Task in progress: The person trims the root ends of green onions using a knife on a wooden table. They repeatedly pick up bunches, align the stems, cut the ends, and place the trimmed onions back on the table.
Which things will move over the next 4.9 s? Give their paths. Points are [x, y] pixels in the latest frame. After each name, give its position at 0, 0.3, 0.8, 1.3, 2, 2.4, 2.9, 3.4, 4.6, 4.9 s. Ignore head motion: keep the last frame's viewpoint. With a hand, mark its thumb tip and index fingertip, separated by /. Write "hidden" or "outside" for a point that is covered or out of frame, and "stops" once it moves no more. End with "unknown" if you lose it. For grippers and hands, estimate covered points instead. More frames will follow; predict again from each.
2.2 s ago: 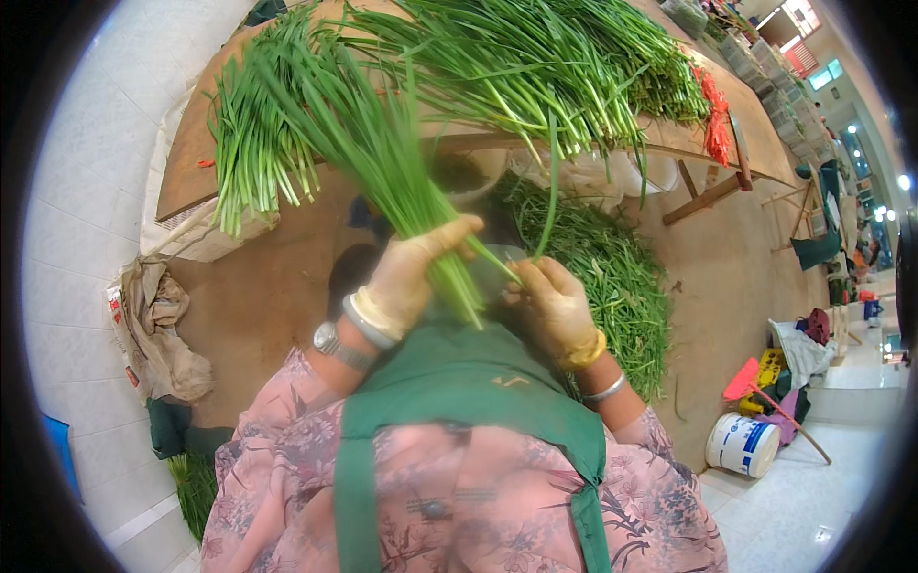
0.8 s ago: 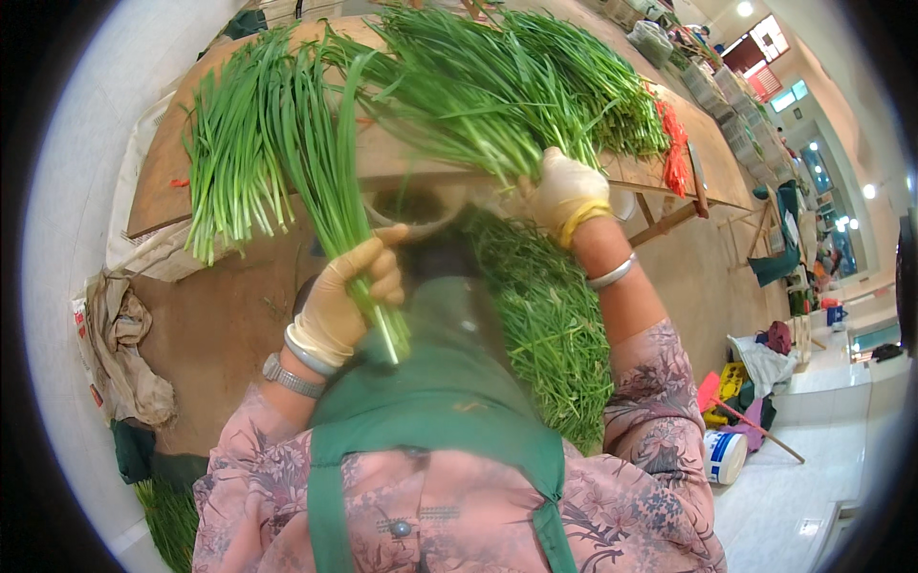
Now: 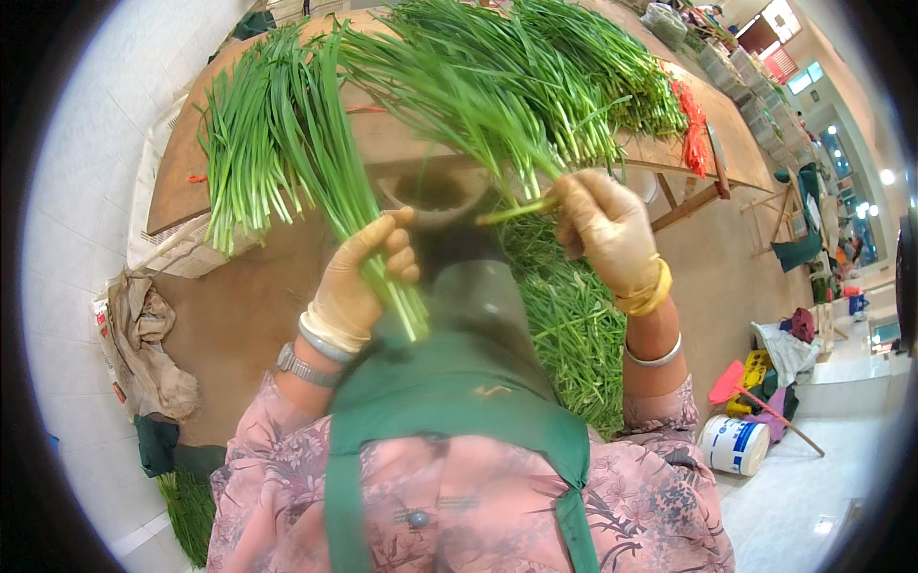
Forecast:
thick bunch of green onions: [341, 186] [372, 194] [368, 197] [356, 193] [319, 182] [399, 201] [387, 207] [391, 213] [359, 177] [388, 180]
left hand: [382, 222]/[406, 211] [430, 239]/[445, 222] [438, 237]/[450, 233] [421, 231]/[436, 229] [368, 219]/[393, 208] [452, 250]/[457, 238] [437, 250]/[445, 233] [439, 246]/[448, 229] [405, 216]/[420, 206] [436, 233]/[440, 215]
right hand: [558, 192]/[546, 208] [496, 269]/[492, 270] [583, 314]/[590, 316] [530, 331]/[517, 322] [527, 180]/[528, 211] [471, 310]/[490, 311] [499, 275]/[477, 268] [590, 347]/[590, 345] [494, 189]/[495, 187] [457, 275]/[464, 272]

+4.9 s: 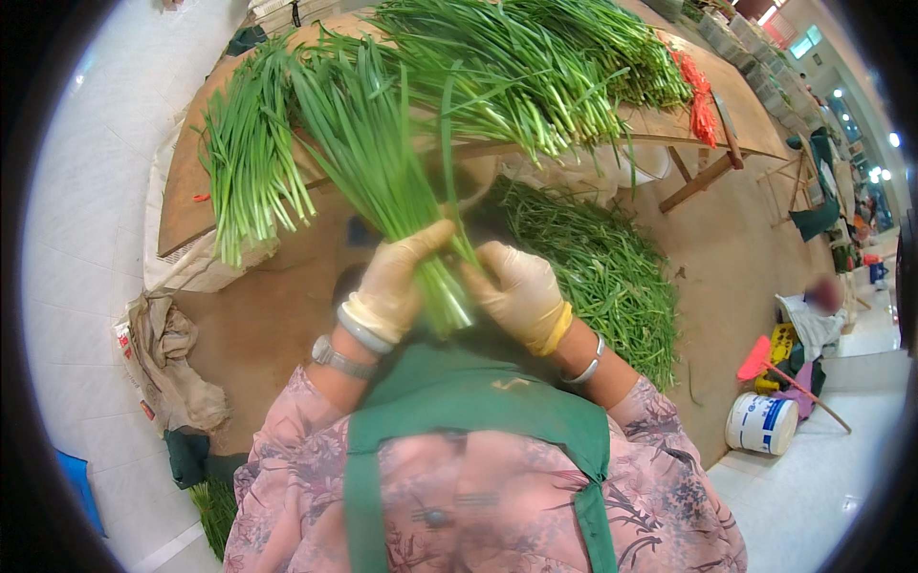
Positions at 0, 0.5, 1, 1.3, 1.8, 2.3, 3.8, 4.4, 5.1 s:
thick bunch of green onions: [387, 179] [390, 190] [377, 193] [394, 193] [360, 178] [432, 201] [379, 195] [390, 204] [399, 207]
left hand: [441, 227]/[444, 208] [441, 231]/[455, 219] [424, 235]/[441, 215] [436, 236]/[442, 210] [398, 217]/[422, 198] [470, 251]/[481, 234] [421, 229]/[432, 204] [434, 234]/[447, 203] [436, 252]/[447, 201]
right hand: [466, 268]/[474, 264] [559, 220]/[560, 222] [506, 258]/[500, 277] [479, 297]/[490, 302] [544, 136]/[544, 167] [488, 309]/[485, 328] [471, 283]/[476, 292] [550, 282]/[559, 281] [464, 290]/[465, 294]

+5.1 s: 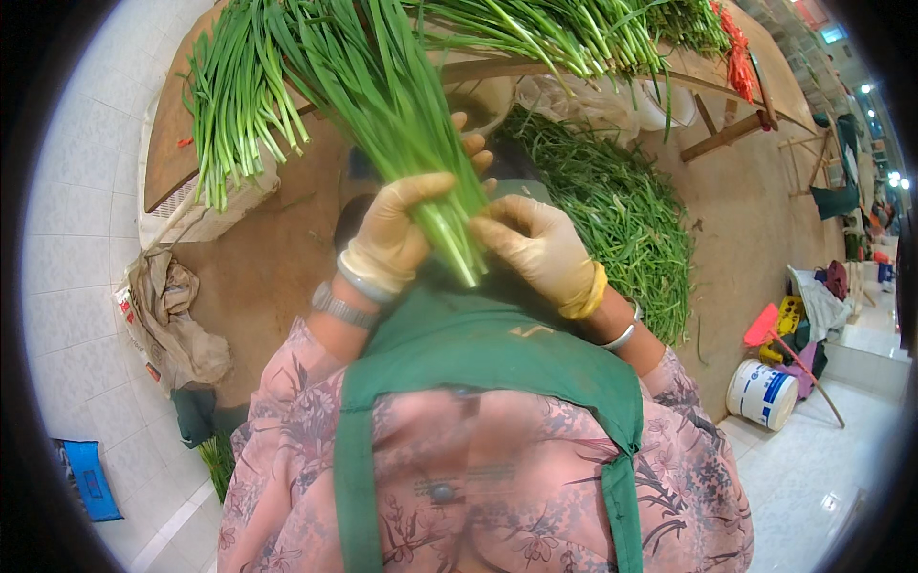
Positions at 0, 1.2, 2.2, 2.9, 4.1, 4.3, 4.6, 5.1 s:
thick bunch of green onions: [404, 129] [374, 99] [422, 88] [415, 117] [416, 113] [414, 110] [419, 103] outside
left hand: [448, 179]/[461, 123] [420, 158]/[441, 144] [459, 155]/[458, 138] [462, 172]/[459, 152] [463, 163]/[464, 133] [461, 169]/[470, 136] [492, 248]/[492, 212] [438, 2]/outside
right hand: [480, 224]/[480, 228] [635, 247]/[645, 247] [527, 187]/[509, 197] [508, 222]/[507, 226] [565, 260]/[577, 264] [567, 219]/[558, 206] [428, 183]/[385, 178] unknown

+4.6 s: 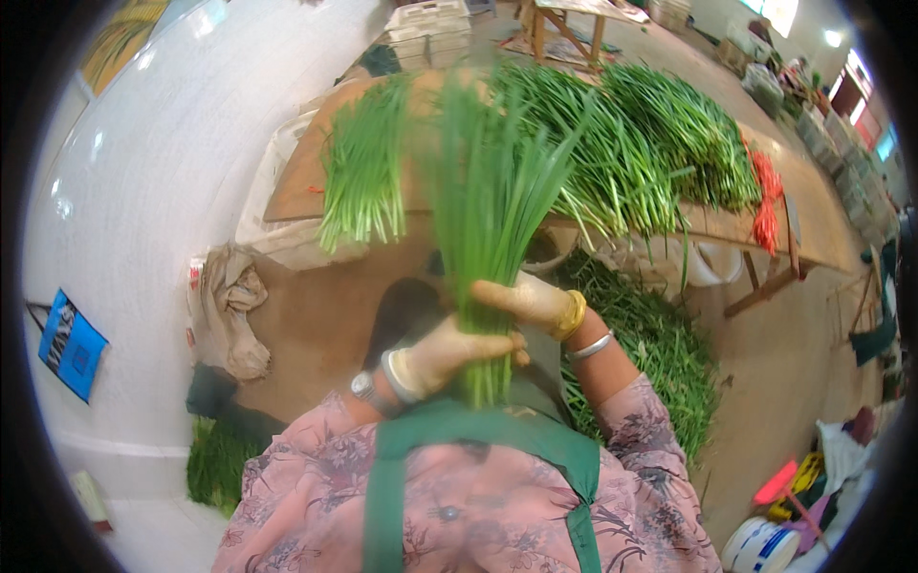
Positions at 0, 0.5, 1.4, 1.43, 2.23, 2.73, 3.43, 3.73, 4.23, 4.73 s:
thick bunch of green onions: [485, 236] [458, 86] [362, 140] [359, 147] [372, 158] [369, 154] [375, 161] stops
thin bunch of green onions: hidden hidden hidden hidden hidden hidden hidden hidden [508, 233] [471, 226]
left hand: [506, 344]/[517, 323] [507, 176]/[512, 143] [367, 134]/[373, 128] [367, 140]/[363, 126] [391, 172]/[357, 135] [369, 172]/[340, 139] [389, 179]/[390, 143] [386, 170]/[399, 134] [538, 281]/[552, 290] [509, 261]/[520, 262]
right hand: [476, 288]/[453, 278] [410, 15]/[409, 19] [348, 93]/[349, 102] [348, 101]/[348, 111] [394, 171]/[399, 154] [377, 182]/[383, 172] [583, 226]/[598, 235] [628, 207]/[616, 222] [544, 339]/[539, 338] [601, 366]/[607, 373]

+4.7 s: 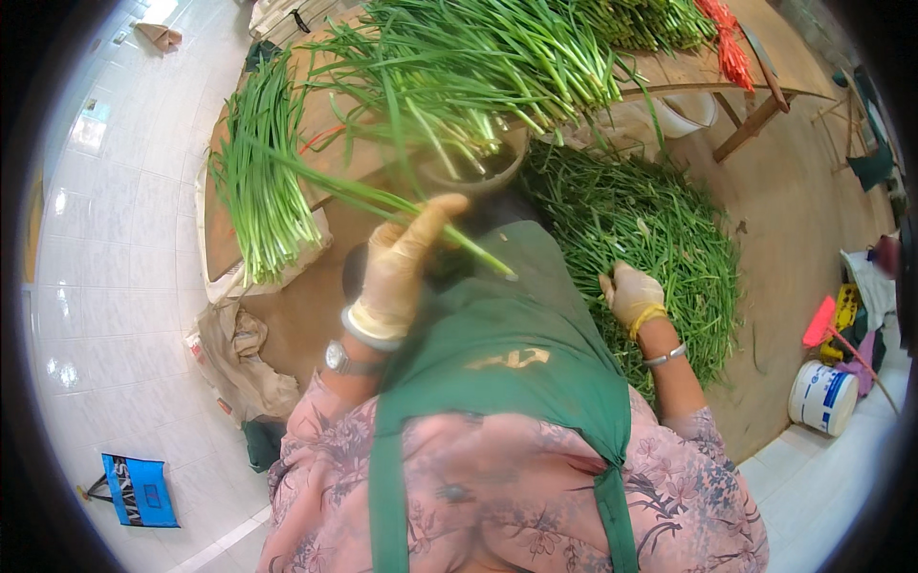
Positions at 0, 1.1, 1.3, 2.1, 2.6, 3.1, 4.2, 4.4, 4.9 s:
thin bunch of green onions: [376, 195] [357, 205] [374, 201] [377, 202] [388, 185] [388, 191] [378, 242] [364, 240] [366, 207]
left hand: [434, 212]/[452, 203] [404, 216]/[438, 197] [442, 222]/[473, 215] [445, 211]/[461, 209] [459, 203]/[472, 208] [445, 201]/[458, 203] [409, 270]/[441, 252] [393, 291]/[418, 281] [403, 202]/[437, 184]
right hand: [599, 269]/[608, 272] [464, 233]/[472, 261] [465, 255]/[472, 275] [492, 250]/[494, 240] [497, 228]/[506, 250] [559, 250]/[562, 239] [474, 137]/[494, 126] [514, 63]/[527, 68] [468, 210]/[463, 214]

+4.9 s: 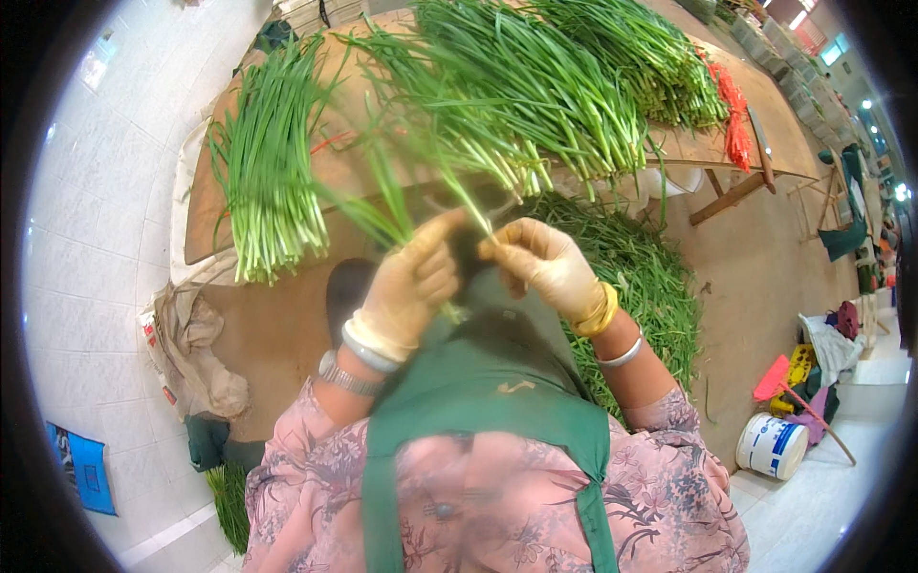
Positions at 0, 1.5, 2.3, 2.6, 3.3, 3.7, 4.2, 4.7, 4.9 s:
thin bunch of green onions: [390, 222] [341, 201] [404, 207] [398, 195] [333, 190] [378, 198] [366, 204] [359, 200] [343, 193]
left hand: [433, 226]/[465, 214] [374, 205]/[409, 196] [463, 238]/[482, 236] [458, 231]/[474, 234] [363, 209]/[400, 195] [427, 232]/[458, 224] [408, 212]/[437, 205] [407, 214]/[436, 215] [377, 201]/[407, 200]
right hand: [500, 247]/[489, 250] [524, 172]/[524, 202] [479, 269]/[487, 251] [512, 295]/[512, 290] [500, 187]/[514, 182] [468, 281]/[474, 268] [558, 336]/[558, 325] [456, 284]/[462, 289] [518, 298]/[529, 298]

